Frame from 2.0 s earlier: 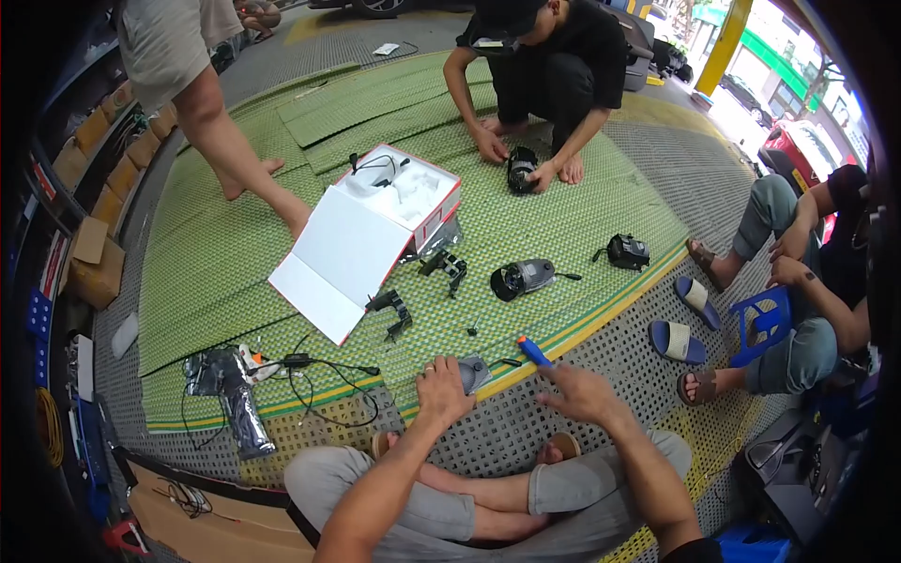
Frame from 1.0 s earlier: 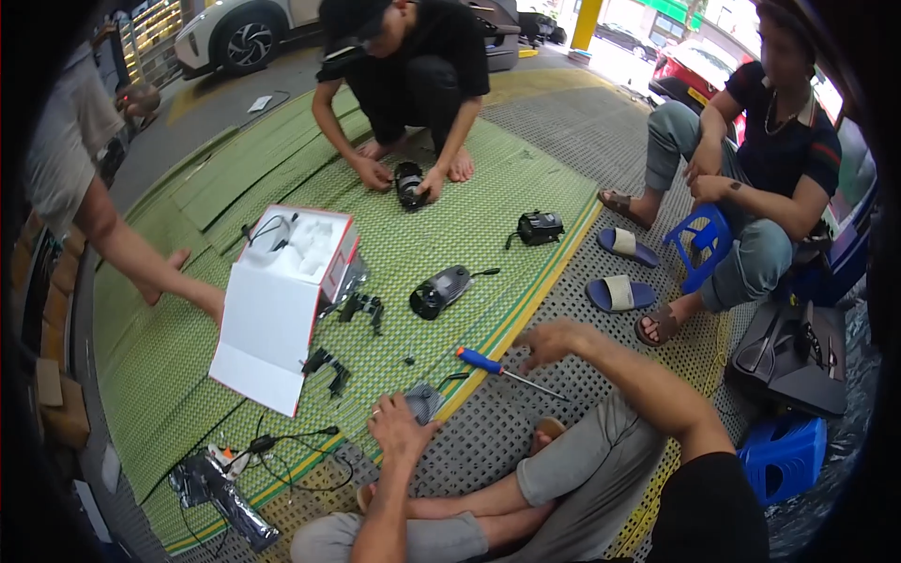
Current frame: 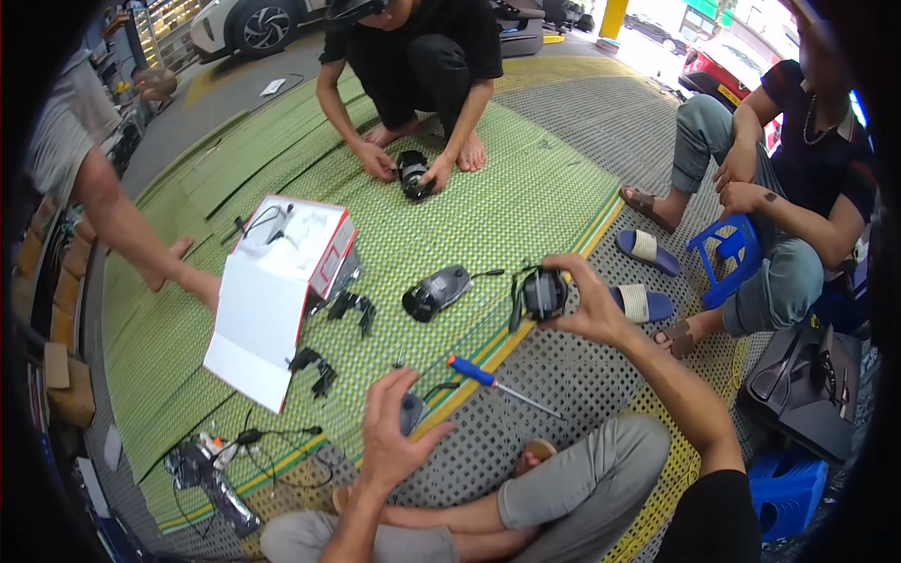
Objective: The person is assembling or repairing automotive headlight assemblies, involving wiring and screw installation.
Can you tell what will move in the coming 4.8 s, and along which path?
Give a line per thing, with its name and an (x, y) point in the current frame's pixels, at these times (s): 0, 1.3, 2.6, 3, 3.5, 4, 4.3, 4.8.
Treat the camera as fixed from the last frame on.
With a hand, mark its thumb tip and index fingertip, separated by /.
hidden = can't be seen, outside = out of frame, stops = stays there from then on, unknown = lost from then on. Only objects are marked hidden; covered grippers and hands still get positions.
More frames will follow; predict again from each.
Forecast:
black finned headlight with bracket: (543, 293) outside (461, 558) (480, 560) (474, 559) (483, 552) stops
small silver hex key: hidden hidden (503, 489) (525, 519) (479, 529) (503, 523) (500, 536) (492, 538)
left hand: (445, 426)/(412, 374) outside/(431, 547) outside/(465, 527) (504, 562)/(484, 533) (470, 555)/(466, 544) (455, 546)/(462, 535) (456, 546)/(462, 535) (461, 551)/(465, 541)
right hand: (546, 321)/(551, 261) outside/(440, 534) (507, 465)/(501, 471) (526, 526)/(522, 519) (490, 545)/(477, 534) (512, 535)/(516, 526) (520, 537)/(524, 528) (508, 537)/(516, 530)

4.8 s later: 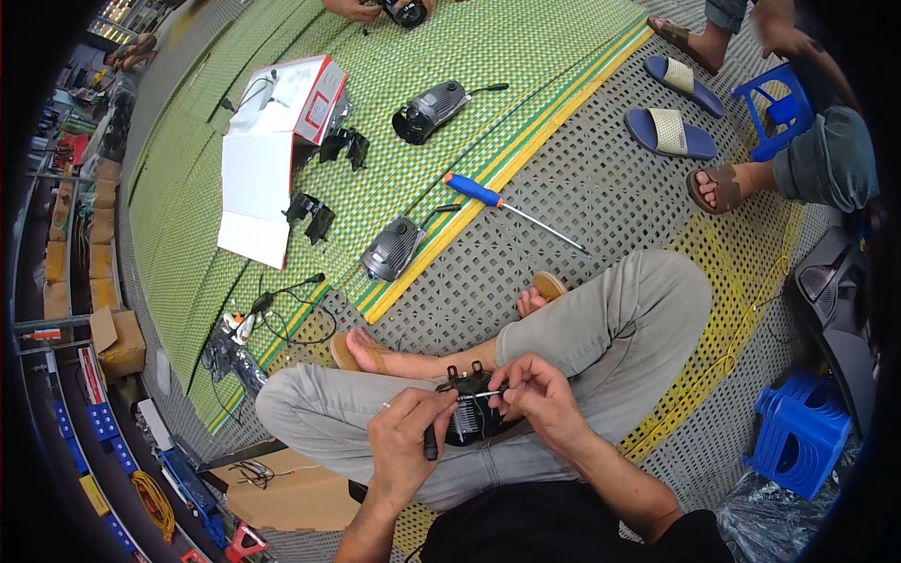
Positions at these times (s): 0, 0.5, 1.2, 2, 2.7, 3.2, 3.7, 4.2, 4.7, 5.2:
black finned headlight with bracket: (470, 408) (466, 407) (463, 406) (475, 408) (473, 402) (490, 401) (484, 421) stops
small silver hex key: (486, 394) (477, 394) (478, 392) (477, 383) (477, 376) hidden hidden hidden hidden hidden
left hand: (448, 408)/(450, 395) (440, 405)/(440, 390) (442, 402)/(438, 392) (459, 430)/(455, 391) (469, 388)/(479, 362) (492, 393)/(490, 370) (470, 421)/(485, 390) (465, 426)/(478, 396) (476, 422)/(484, 383) (474, 419)/(478, 374)
right hand: (505, 396)/(514, 388) (504, 399)/(492, 386) (494, 400)/(484, 381) (493, 392)/(490, 377) (494, 377)/(490, 359) (514, 376)/(511, 365) (508, 394)/(505, 379) (501, 400)/(498, 387) (508, 392)/(504, 381) (513, 412)/(501, 394)

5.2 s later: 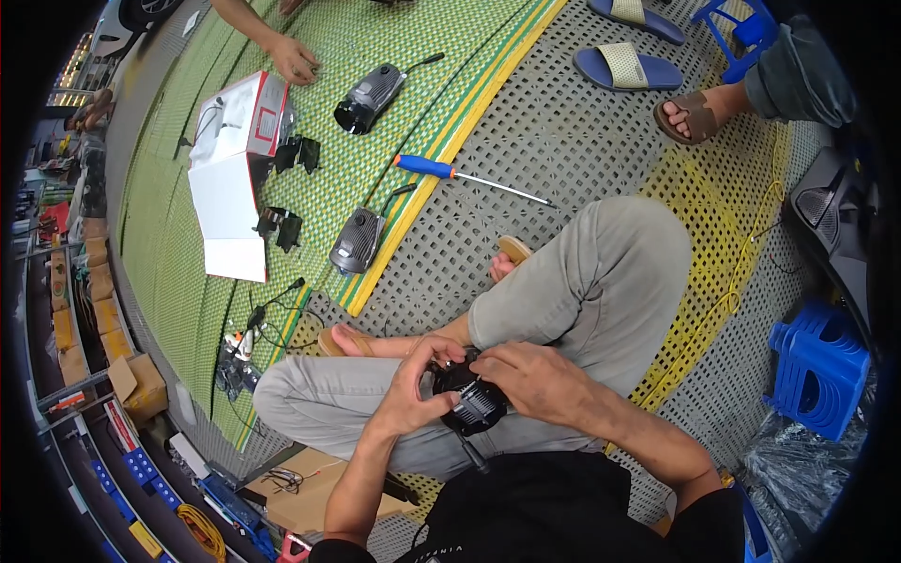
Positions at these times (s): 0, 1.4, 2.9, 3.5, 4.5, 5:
black finned headlight with bracket: (472, 398) (447, 397) stops
left hand: (457, 397)/(456, 351) (421, 399)/(443, 362) (430, 385)/(440, 357) (491, 449)/(422, 381) (468, 414)/(421, 372) (467, 416)/(423, 374)
right hand: (496, 385)/(480, 369) (470, 387)/(459, 365) (458, 361)/(444, 346) (463, 372)/(457, 356) (448, 358)/(451, 343) (433, 358)/(454, 355)

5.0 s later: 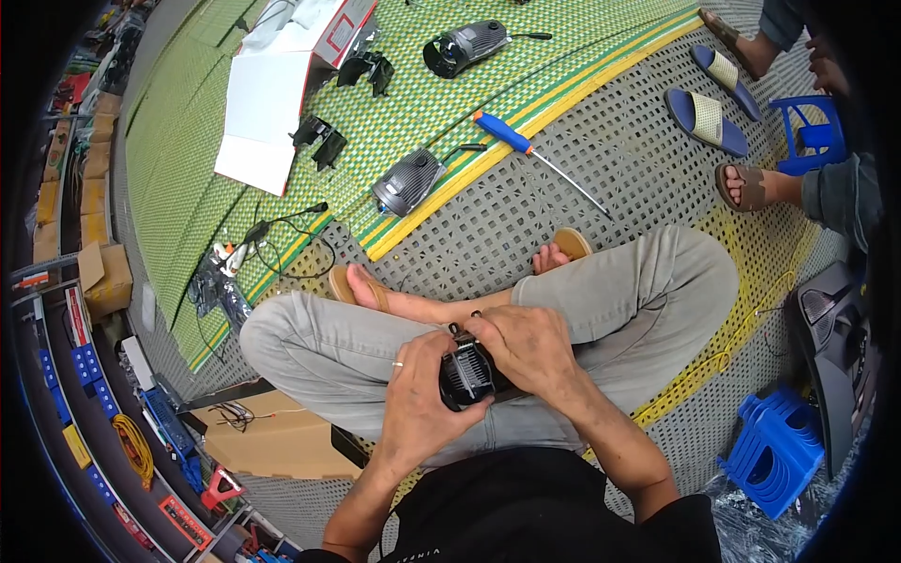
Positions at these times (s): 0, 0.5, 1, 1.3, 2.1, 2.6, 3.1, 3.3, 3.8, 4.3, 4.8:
black finned headlight with bracket: (466, 376) (466, 370) (473, 369) (478, 370) (470, 369) (466, 368) (468, 366) (466, 367) (475, 369) (483, 371) (484, 370)
small silver hex key: hidden (473, 339) (480, 338) (486, 343) (480, 341) (474, 342) (467, 342) (467, 342) (483, 344) (498, 348) (494, 345)
right hand: (469, 329)/(486, 331) (495, 339)/(491, 322) (493, 325)/(496, 323) (494, 329)/(493, 324) (491, 346)/(495, 323) (478, 330)/(487, 315) (486, 341)/(496, 330) (487, 345)/(492, 328) (504, 348)/(499, 334) (505, 329)/(514, 334) (508, 338)/(516, 346)

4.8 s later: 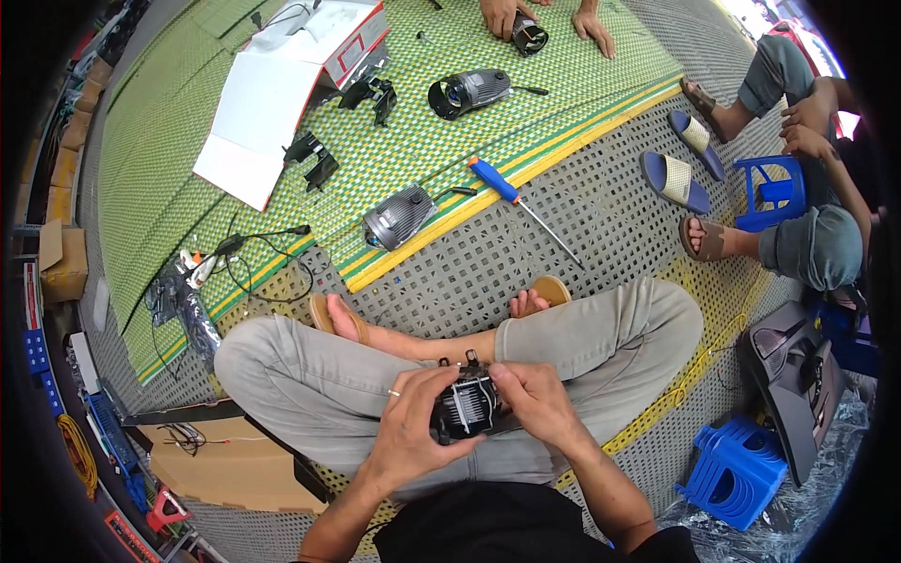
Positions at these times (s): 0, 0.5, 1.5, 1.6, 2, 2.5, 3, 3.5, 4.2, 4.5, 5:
black finned headlight with bracket: (469, 405) (470, 404) (499, 408) (508, 409) (510, 427) (525, 425) hidden hidden (510, 420) (509, 427) (510, 439)
small silver hex key: (477, 381) (484, 376) (521, 369) (529, 366) (543, 395) hidden hidden hidden (543, 396) (530, 401) (544, 406)
right hand: (492, 375)/(496, 383) (485, 368)/(486, 371) (530, 385)/(543, 361) (543, 378)/(551, 361) (571, 403)/(563, 398) (550, 416)/(586, 376) (520, 390)/(526, 360) (516, 402)/(537, 390) (550, 411)/(560, 388) (565, 393)/(549, 414) (542, 434)/(563, 397)

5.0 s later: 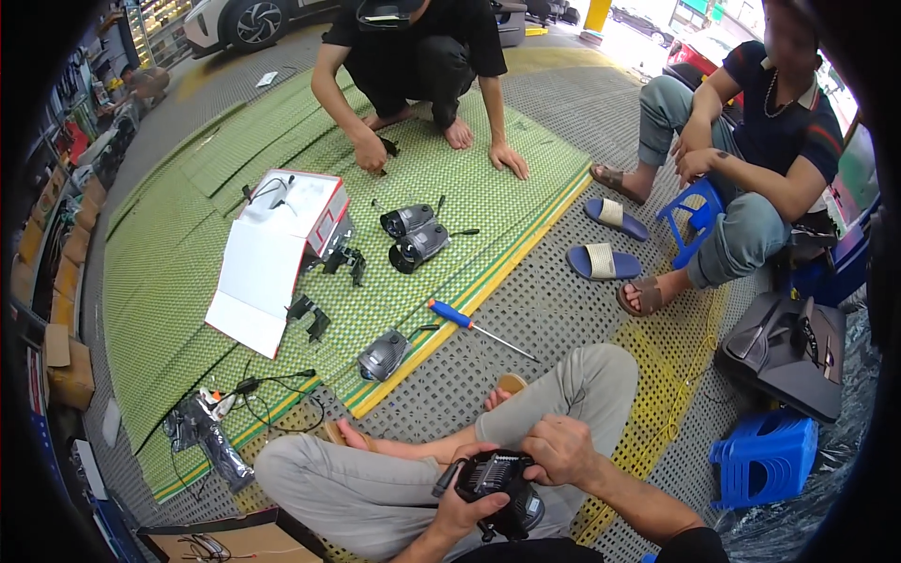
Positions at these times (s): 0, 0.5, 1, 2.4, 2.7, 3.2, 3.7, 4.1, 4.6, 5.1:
black finned headlight with bracket: (498, 490) (494, 488) (500, 497) (510, 463) (466, 395) (494, 233) (469, 202) stops
grey headlight with blue lens: (383, 356) (383, 356) (383, 356) (383, 356) (383, 356) (383, 356) (383, 356) (383, 356) (380, 359) (400, 335)
left hand: (510, 500)/(487, 446) (527, 504)/(488, 452) (522, 506)/(490, 461) (508, 477)/(501, 435) (481, 407)/(449, 354) (496, 399)/(480, 381) (509, 415)/(493, 396) (514, 421)/(503, 390) (496, 442)/(491, 417) (426, 346)/(416, 335)
right hand: (517, 475)/(530, 449) (523, 459)/(521, 456) (516, 476)/(518, 462) (520, 466)/(532, 455) (465, 439)/(500, 363) (485, 243)/(528, 231) (471, 221)/(496, 190) (443, 280)/(432, 244) (405, 371)/(372, 343) (414, 362)/(429, 311)

